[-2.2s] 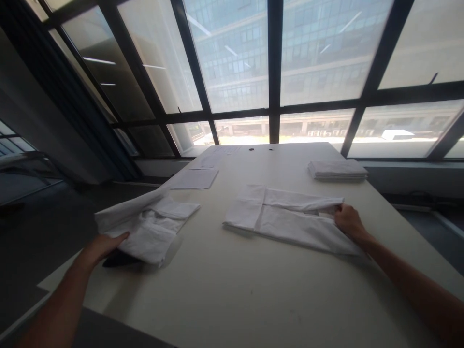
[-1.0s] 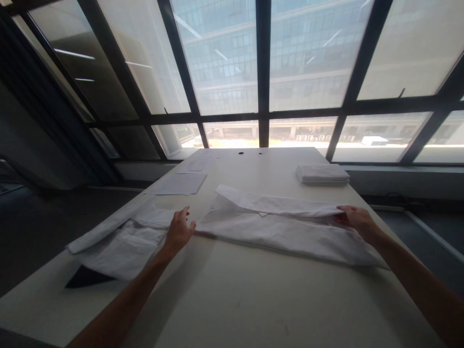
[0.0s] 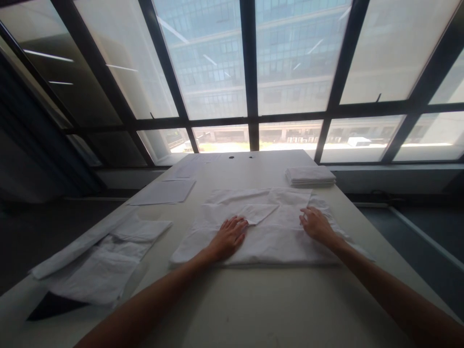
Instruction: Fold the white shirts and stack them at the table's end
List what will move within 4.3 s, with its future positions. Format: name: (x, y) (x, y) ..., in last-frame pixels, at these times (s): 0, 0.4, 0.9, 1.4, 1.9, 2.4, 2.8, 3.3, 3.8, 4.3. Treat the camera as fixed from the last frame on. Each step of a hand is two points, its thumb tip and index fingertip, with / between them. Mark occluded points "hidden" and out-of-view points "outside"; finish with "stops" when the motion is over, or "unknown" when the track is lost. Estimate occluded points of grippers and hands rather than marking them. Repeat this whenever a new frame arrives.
white shirt: (268, 230) (267, 229) (264, 237) (272, 257) (269, 262) (264, 239) (266, 252) (260, 250) stops
left hand: (243, 234)/(248, 223) (235, 226)/(232, 227) (216, 247)/(220, 238) (192, 311)/(200, 305) (220, 282)/(224, 260) (221, 248)/(225, 232) (204, 299)/(218, 271) (246, 231)/(250, 209) (249, 216)/(247, 217) (240, 202)/(237, 190)
right hand: (302, 215)/(300, 210) (302, 218)/(304, 222) (322, 238)/(324, 242) (368, 321)/(367, 313) (322, 280)/(316, 254) (305, 253)/(303, 234) (319, 294)/(309, 269) (286, 232)/(283, 220) stops

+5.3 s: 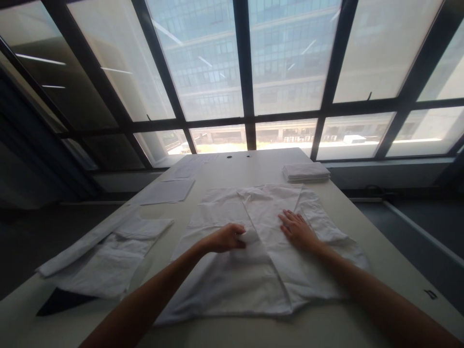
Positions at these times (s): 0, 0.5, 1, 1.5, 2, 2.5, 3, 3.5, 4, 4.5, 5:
left hand: (248, 251)/(248, 243) (266, 228)/(271, 222) (275, 227)/(277, 215) (275, 229)/(276, 215) (262, 204)/(260, 197) (258, 204)/(260, 197) (258, 203)/(260, 197) (255, 201)/(255, 195) (247, 199)/(245, 193) (226, 197)/(224, 192) (235, 206)/(235, 199)
right hand: (282, 226)/(279, 215) (275, 233)/(271, 220) (275, 233)/(270, 218) (278, 197)/(280, 189) (279, 197)/(279, 189) (260, 204)/(260, 197) (298, 209)/(303, 200) (301, 203)/(308, 198) (302, 205)/(304, 201) (299, 202)/(304, 196) (299, 203)/(305, 195)

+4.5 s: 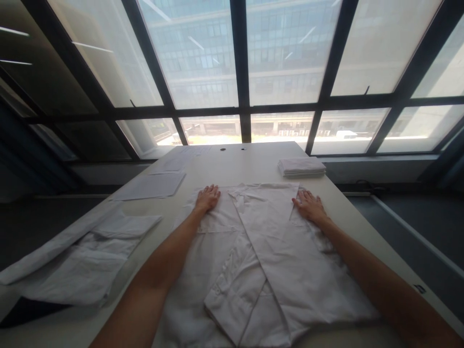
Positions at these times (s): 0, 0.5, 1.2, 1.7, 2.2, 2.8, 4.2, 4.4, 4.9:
left hand: (219, 192)/(217, 186) (228, 201)/(229, 194) (229, 208)/(229, 199) unknown
right hand: (294, 198)/(299, 191) (294, 198)/(300, 191) (324, 205)/(321, 198) (321, 239)/(319, 222) (308, 208)/(307, 199) (283, 193)/(287, 185) (280, 190)/(280, 182) (279, 190)/(280, 183) (280, 197)/(279, 186)

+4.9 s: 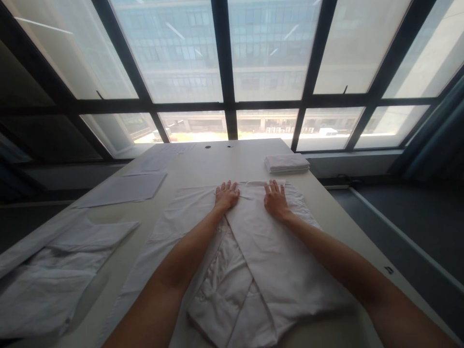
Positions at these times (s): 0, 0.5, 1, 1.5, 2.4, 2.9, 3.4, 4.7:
right hand: (266, 196)/(266, 184) (287, 211)/(288, 200) (289, 216)/(283, 205) (311, 245)/(300, 230) (334, 223)/(332, 219) (307, 220)/(302, 210) (289, 200)/(296, 192) (308, 237)/(305, 219)

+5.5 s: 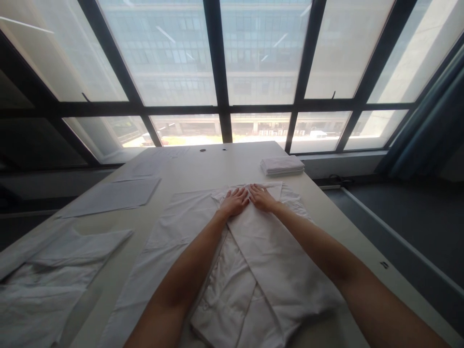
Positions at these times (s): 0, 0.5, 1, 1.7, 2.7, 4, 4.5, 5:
left hand: (248, 200)/(249, 191) (251, 196)/(251, 186) (236, 193)/(234, 186) (186, 199)/(183, 193) (184, 202)/(181, 198) (169, 213)/(173, 213) (177, 225)/(187, 216) (247, 203)/(246, 195)
right hand: (251, 196)/(250, 187) (254, 190)/(255, 183) (257, 191)/(258, 182) (261, 189)/(265, 180) unknown

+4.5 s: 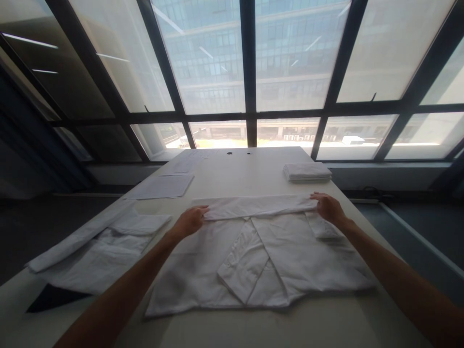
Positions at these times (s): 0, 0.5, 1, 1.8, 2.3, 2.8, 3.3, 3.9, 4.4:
left hand: (204, 215)/(213, 210) (267, 205)/(267, 197) (268, 205)/(266, 197) (237, 205)/(236, 197) (205, 203)/(202, 196) unknown
right hand: (317, 203)/(307, 198) (268, 202)/(270, 194) (300, 196)/(309, 191) (276, 200)/(279, 194) (276, 201)/(278, 194) (300, 201)/(301, 194) (304, 202)/(303, 194) (319, 251)/(307, 231) (362, 289)/(342, 271)

